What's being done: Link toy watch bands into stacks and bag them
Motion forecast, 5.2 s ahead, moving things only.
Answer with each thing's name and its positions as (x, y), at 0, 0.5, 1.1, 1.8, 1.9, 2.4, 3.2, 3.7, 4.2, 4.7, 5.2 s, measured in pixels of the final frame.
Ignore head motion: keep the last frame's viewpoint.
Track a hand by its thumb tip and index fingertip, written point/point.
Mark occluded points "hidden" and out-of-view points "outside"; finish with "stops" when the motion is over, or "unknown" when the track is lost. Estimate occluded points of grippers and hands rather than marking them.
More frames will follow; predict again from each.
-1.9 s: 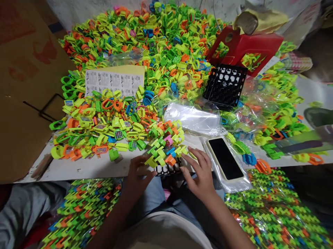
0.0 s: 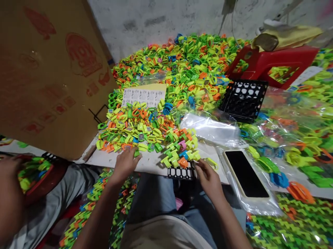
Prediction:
stack of toy watches on black rack: (180, 152) (181, 151) (187, 149) (180, 149) (181, 149) (187, 149) (183, 146) (186, 147) (188, 149) (187, 150) (185, 147)
green toy watch: (136, 152) (164, 181) (203, 175) (197, 169) (198, 170) (203, 157) (198, 156) (198, 156) (198, 156) (208, 157) (202, 170)
left hand: (141, 153)/(139, 148) (160, 177)/(154, 190) (189, 161)/(190, 150) (168, 169)/(164, 167) (160, 169)/(155, 165) (188, 171)/(183, 143) (187, 164)/(189, 147) (184, 160)/(189, 146) (187, 165)/(188, 146) (182, 166)/(185, 143) (185, 159)/(192, 152)
right hand: (196, 165)/(195, 160) (176, 192)/(174, 180) (189, 167)/(188, 167) (188, 168)/(185, 167) (189, 167)/(186, 166) (213, 159)/(207, 151) (183, 167)/(179, 168) (183, 168)/(179, 167) (207, 150)/(202, 150) (216, 151)/(209, 149) (189, 166)/(189, 165)

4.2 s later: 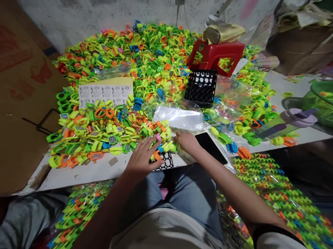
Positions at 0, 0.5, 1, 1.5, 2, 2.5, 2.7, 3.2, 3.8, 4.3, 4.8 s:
stack of toy watches on black rack: (161, 142) (160, 144) (159, 142) (160, 140) (159, 139) (159, 141) (158, 142) (154, 144) (154, 144) (159, 141) (159, 140)
green toy watch: (173, 147) (181, 146) (176, 160) (167, 158) (162, 153) hidden hidden hidden hidden hidden hidden
yellow toy watch: (116, 149) (116, 149) (116, 149) (116, 149) (116, 149) (116, 149) (116, 149) (115, 152) (165, 178) (182, 160) (173, 157)
left hand: (162, 159)/(162, 140) (157, 161)/(157, 137) (160, 153)/(165, 144) (169, 164)/(167, 145) (163, 155)/(165, 144) (165, 153)/(167, 143) (160, 155)/(161, 142) (110, 151)/(114, 148) (163, 179)/(167, 167) (166, 151)/(172, 143) (173, 161)/(172, 144)
right hand: (180, 139)/(176, 140) (187, 138)/(181, 138) (166, 158)/(166, 157) (166, 161)/(162, 161) (164, 159)/(162, 159) (161, 158)/(160, 158) (163, 160)/(161, 158) (164, 180)/(159, 182) (166, 184)/(169, 188) (169, 157)/(168, 156) (170, 160)/(166, 160)

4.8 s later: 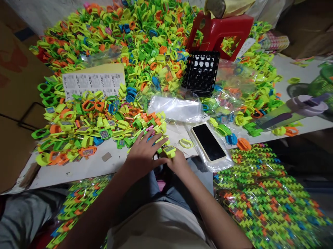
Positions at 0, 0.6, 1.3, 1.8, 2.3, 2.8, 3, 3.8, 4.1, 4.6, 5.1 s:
stack of toy watches on black rack: (153, 135) (153, 135) (151, 139) (153, 138) (154, 144) (156, 144) (158, 143) (157, 144) (157, 144) (153, 144) (154, 137)
yellow toy watch: (169, 151) (165, 142) hidden hidden hidden hidden hidden hidden hidden hidden hidden
green toy watch: (120, 144) (120, 144) (120, 144) (120, 144) (120, 144) (120, 144) (120, 144) (120, 144) (120, 144) (120, 144) (113, 152)
left hand: (167, 157)/(167, 139) (168, 146)/(168, 132) (131, 144)/(135, 132) (128, 130)/(132, 121) (137, 137)/(133, 124) (164, 153)/(159, 128) (162, 150)/(159, 128) (159, 143)/(160, 129) (153, 141)/(150, 122) (107, 162)/(105, 153) (108, 153)/(109, 158)
right hand: (166, 155)/(161, 155) (163, 152)/(160, 154) (167, 141)/(168, 125) (169, 120)/(164, 113) (169, 125)/(166, 120) (172, 129)/(166, 120) (168, 128)/(163, 120) (165, 126)/(162, 121) (176, 129)/(171, 121) (158, 183)/(153, 176) (155, 167)/(150, 161)

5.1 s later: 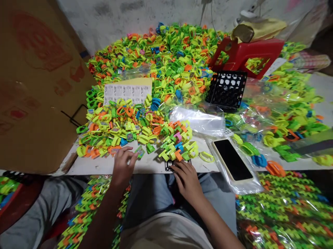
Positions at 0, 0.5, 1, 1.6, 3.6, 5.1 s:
green toy watch: (139, 152) (166, 184) (184, 175) (163, 163) (166, 165) (167, 161)
left hand: (137, 153)/(135, 158) (159, 182)/(166, 181) (157, 174)/(159, 169) (164, 168)/(160, 153) (167, 162)/(167, 163) (166, 164)/(166, 162)
right hand: (176, 174)/(171, 167) (169, 187)/(166, 186) (170, 172)/(167, 169) (168, 170)/(165, 169) (172, 174)/(169, 167) (167, 168)/(165, 166)

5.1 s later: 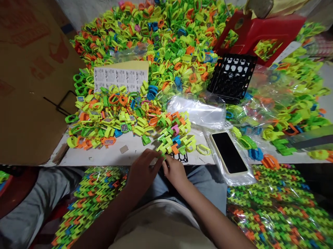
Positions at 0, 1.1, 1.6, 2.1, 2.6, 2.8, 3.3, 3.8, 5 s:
green toy watch: (162, 154) (158, 156) (158, 156) (160, 157) hidden hidden hidden hidden (157, 158)
blue toy watch: (118, 133) (116, 134) (158, 181) (183, 164) (176, 162) (172, 161) (168, 157) (163, 159) (165, 156)
left hand: (161, 158)/(160, 156) (114, 137)/(118, 136) (161, 188)/(148, 192) (161, 161)/(162, 152) (168, 169)/(160, 150) (174, 167)/(165, 144) (170, 161)/(169, 145) (166, 161)/(170, 147) (107, 144)/(106, 138)
right hand: (162, 161)/(160, 159) (168, 180)/(162, 180) (163, 183)/(161, 179) (169, 162)/(169, 160) (170, 164)/(165, 161) (167, 163)/(162, 160) (168, 163)/(164, 162) (166, 163)/(164, 163) (170, 178)/(166, 178)

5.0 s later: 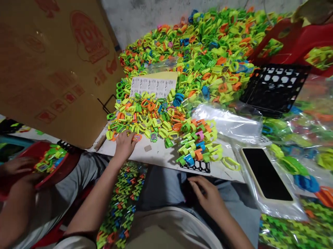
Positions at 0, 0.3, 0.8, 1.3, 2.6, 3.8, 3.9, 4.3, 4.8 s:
blue toy watch: (189, 160) (189, 160) (189, 160) (189, 157) (189, 168) (189, 162) (189, 162) (190, 162) (189, 158)
orange toy watch: (136, 138) (143, 140) (142, 142) stops
green toy watch with dark face: (154, 137) (154, 137) (160, 140) (218, 182) (196, 163) (197, 162) (196, 162) (199, 163) hidden
yellow toy watch: hidden hidden hidden (148, 138) (148, 138) (148, 138) (149, 136) (155, 139) (225, 179)
left hand: (136, 140)/(135, 134) (143, 141)/(142, 135) (156, 140)/(162, 136) (194, 178)/(199, 168) (199, 167)/(202, 151) (171, 143)/(169, 133) (153, 140)/(151, 134) (158, 145)/(154, 147) (201, 171)/(205, 163)
right hand: (192, 182)/(188, 183) (186, 188)/(181, 190) (188, 184)/(183, 180) (197, 174)/(195, 172) (196, 171)/(192, 170) (202, 172)/(198, 166) (206, 176)/(202, 170) (190, 185)/(186, 174) (209, 170)/(206, 167)

